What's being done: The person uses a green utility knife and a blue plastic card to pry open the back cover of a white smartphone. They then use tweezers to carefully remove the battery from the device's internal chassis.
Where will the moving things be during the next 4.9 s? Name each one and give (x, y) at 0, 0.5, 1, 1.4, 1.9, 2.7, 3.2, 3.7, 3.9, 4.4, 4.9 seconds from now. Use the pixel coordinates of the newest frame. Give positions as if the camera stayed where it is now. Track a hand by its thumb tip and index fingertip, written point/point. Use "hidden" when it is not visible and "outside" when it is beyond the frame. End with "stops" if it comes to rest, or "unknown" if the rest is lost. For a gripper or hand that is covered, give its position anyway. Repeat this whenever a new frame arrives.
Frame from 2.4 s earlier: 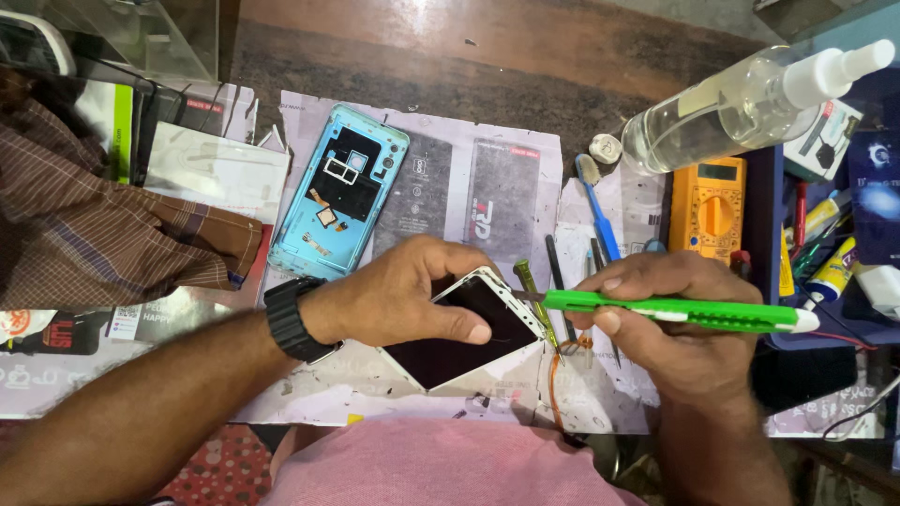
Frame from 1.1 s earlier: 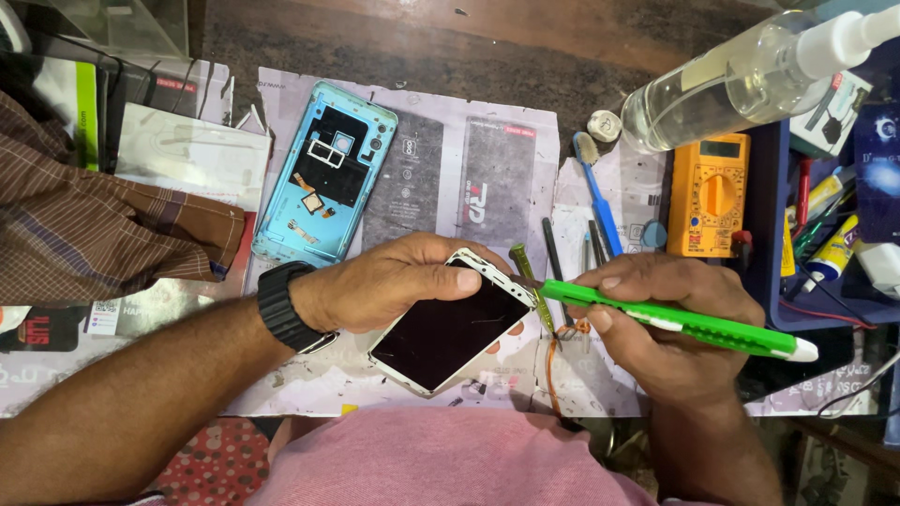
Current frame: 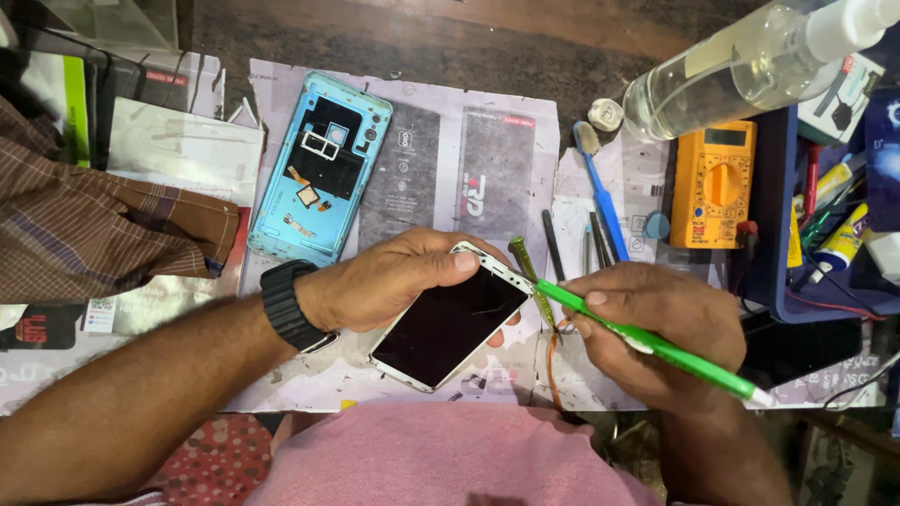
white smartphone: (451, 318) (451, 317) (453, 313) (448, 315) (448, 316) (444, 312) (450, 308) (448, 323) (445, 328) (440, 332) (437, 335)
green utility knife: (647, 342) (663, 315) (677, 294) (675, 286) (676, 283) (654, 273) (655, 265) (655, 266) (652, 263) (648, 265) (638, 261)
left hand: (470, 258)/(513, 279) (471, 256)/(512, 283) (473, 252)/(512, 281) (476, 258)/(509, 288) (477, 264)/(511, 295) (472, 258)/(506, 289) (475, 250)/(505, 289) (484, 288)/(512, 305) (484, 294)/(512, 309) (482, 300)/(504, 319) (482, 300)/(504, 319)
right hand: (584, 313)/(598, 298) (592, 302)/(603, 284) (603, 292)/(614, 267) (598, 297)/(608, 275) (579, 303)/(575, 275) (555, 284)/(570, 269) (552, 279)/(570, 265) (547, 291)/(564, 271) (544, 292)/(559, 272) (538, 294)/(554, 273) (530, 293)/(548, 273)

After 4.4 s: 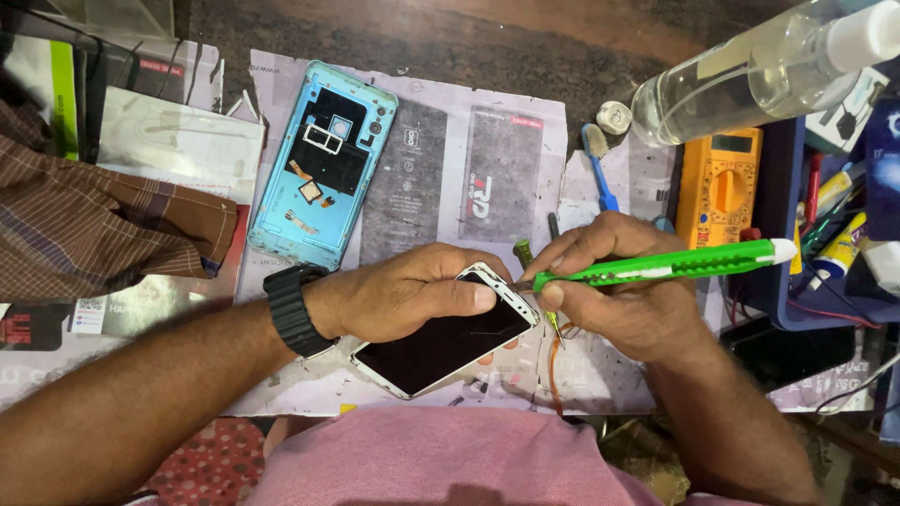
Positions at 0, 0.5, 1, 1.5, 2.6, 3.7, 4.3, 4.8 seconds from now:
white smartphone: (446, 330) (443, 333) (458, 367) (484, 340) (449, 375) (440, 380) (441, 373) (449, 352)
green utility knife: (660, 266) (650, 261) (595, 296) (608, 286) (657, 314) (648, 299) (660, 304) (675, 292)
left hand: (490, 298)/(510, 318) (490, 298)/(511, 318) (479, 350)/(505, 356) (459, 330)/(493, 335) (476, 380)/(523, 357) (476, 382)/(515, 357) (481, 378)/(503, 366) (483, 351)/(509, 337)
right hand: (547, 293)/(563, 272) (539, 292)/(558, 272) (514, 319)/(524, 305) (532, 313)/(546, 296) (554, 335)/(566, 315) (548, 340)/(559, 319) (555, 332)/(568, 313) (566, 313)/(584, 295)

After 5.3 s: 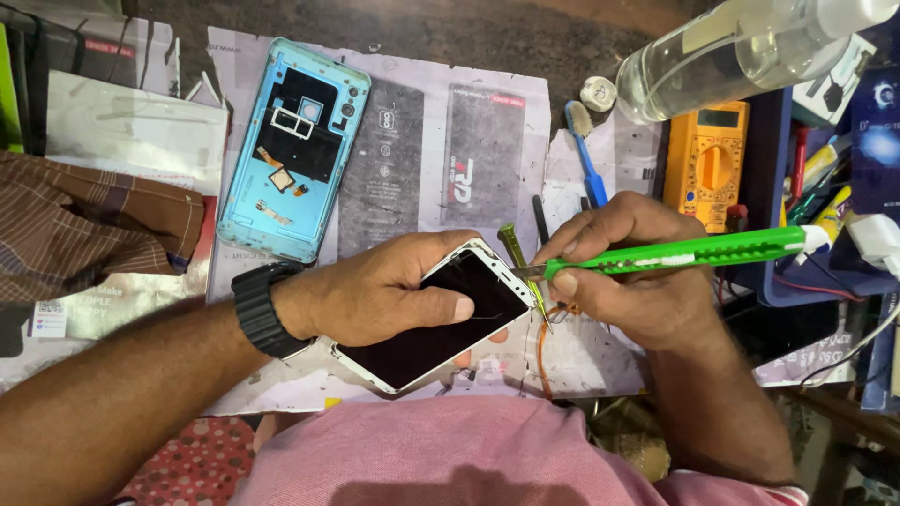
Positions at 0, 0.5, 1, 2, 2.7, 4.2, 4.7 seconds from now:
white smartphone: (433, 318) (435, 311) (436, 308) (447, 293) (481, 304) (533, 306) (526, 308)
green utility knife: (679, 253) (688, 259) (691, 263) (688, 254) (727, 326) (743, 326) (727, 324)
left hand: (473, 309)/(501, 297) (471, 301)/(501, 287) (472, 295)/(499, 280) (470, 274)/(498, 256) (485, 303)/(513, 242) (501, 321)/(532, 286) (496, 323)/(517, 293)
right hand: (562, 279)/(581, 258) (570, 279)/(588, 259) (575, 279)/(592, 262) (575, 259)/(597, 242) (583, 311)/(606, 282) (591, 318)/(611, 295) (582, 318)/(599, 297)

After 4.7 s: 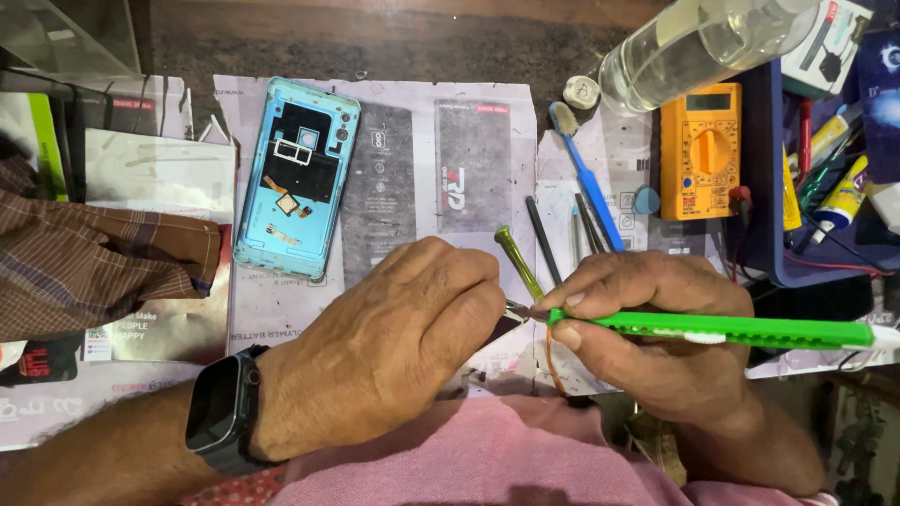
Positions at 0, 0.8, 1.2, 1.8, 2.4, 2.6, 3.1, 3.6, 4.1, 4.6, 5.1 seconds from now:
white smartphone: (501, 323) (497, 319) (492, 323) (478, 330) (471, 327) (459, 322) (451, 316) (449, 312) (444, 309) (439, 306) (445, 298)
green utility knife: (712, 327) (709, 317) (706, 353) (709, 383) (693, 391) (689, 385) (684, 373) (667, 363) (645, 346) (664, 314) (544, 200)
left hand: (473, 340)/(489, 309) (472, 338)/(486, 308) (463, 338)/(486, 307) (455, 334)/(478, 302) (452, 315)/(464, 296) (456, 321)/(456, 282) (452, 314)/(449, 268) (449, 309)/(448, 260) (447, 305)/(439, 255) (441, 299)/(430, 246) (462, 286)/(452, 226)
right hand: (567, 328)/(579, 307) (560, 325)/(576, 299) (561, 339)/(569, 312) (565, 342)/(589, 327) (556, 343)/(589, 328) (556, 332)/(583, 313) (551, 319)/(581, 307) (535, 309)/(566, 298) (530, 294)/(563, 280) (542, 310)/(575, 257) (539, 271)/(569, 183)

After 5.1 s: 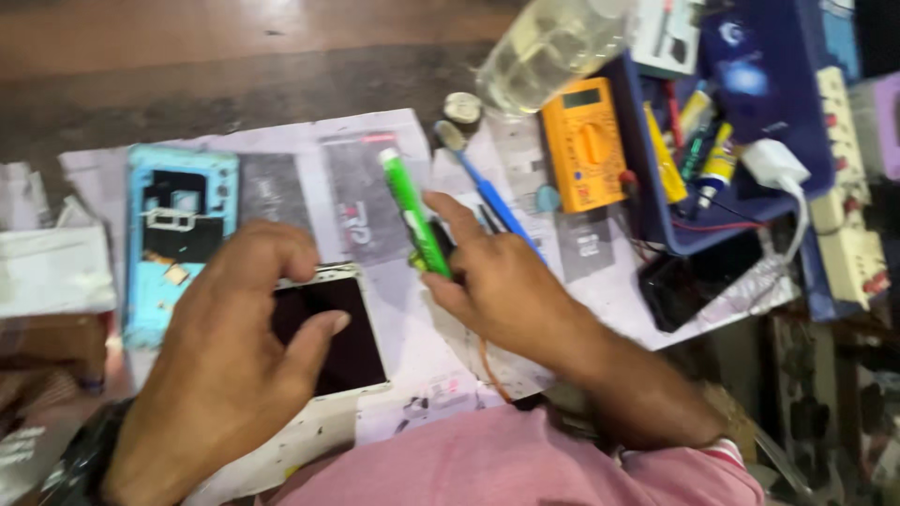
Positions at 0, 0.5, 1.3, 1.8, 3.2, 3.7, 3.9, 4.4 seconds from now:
white smartphone: (321, 335) (321, 351) (237, 311) (235, 321) (275, 363) (345, 343) (353, 362) (335, 370)
green utility knife: (415, 215) (388, 220) stops
blue and black flat pry card: hidden hidden hidden hidden (643, 184) (508, 254) (499, 268) (458, 278)
yellow and navy glue tube with white nozzle: (717, 163) (717, 163) (704, 142) (648, 97) stops
left hand: (341, 317)/(306, 264) (323, 331)/(291, 273) (250, 310)/(214, 270) (241, 324)/(219, 288) (275, 339)/(244, 297) (350, 330)/(332, 290) (353, 353)/(336, 317) (337, 356)/(317, 322)
right hand: (429, 282)/(435, 195) (441, 346)/(439, 321) (677, 157)/(711, 133) (686, 137)/(689, 127) (676, 195)/(664, 163) (480, 271)/(481, 261) (470, 273)/(483, 261) (434, 287)/(454, 261)

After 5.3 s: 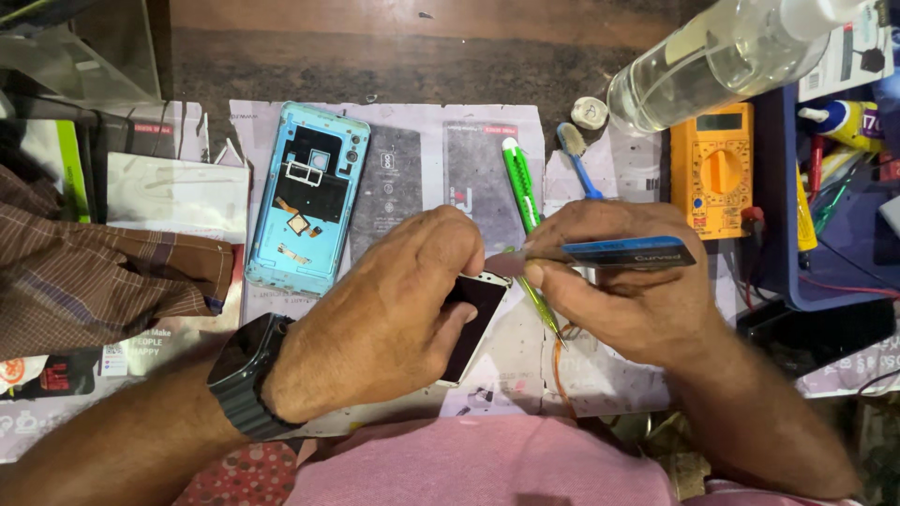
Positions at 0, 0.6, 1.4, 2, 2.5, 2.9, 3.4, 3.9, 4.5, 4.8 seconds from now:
white smartphone: (467, 323) (479, 325) (447, 347) (449, 349) (453, 346) (470, 351) stops
blue and black flat pry card: (593, 256) (594, 249) (566, 247) (569, 271) (574, 277) (571, 271) (561, 289) (564, 300) (565, 293) (560, 267)
left hand: (470, 310)/(469, 270) (482, 317)/(490, 262) (463, 354)/(464, 265) (465, 351)/(499, 317) (455, 343)/(454, 274) (467, 348)/(476, 304) (471, 350)/(467, 303) stops
right hand: (535, 276)/(536, 251) (551, 281)/(536, 251) (519, 297)/(508, 298) (516, 302)/(501, 282) (516, 313)/(498, 295) (514, 310)/(501, 299) (508, 308)/(499, 287) (513, 311)/(504, 289) (516, 309)/(505, 293) (518, 314)/(507, 302)

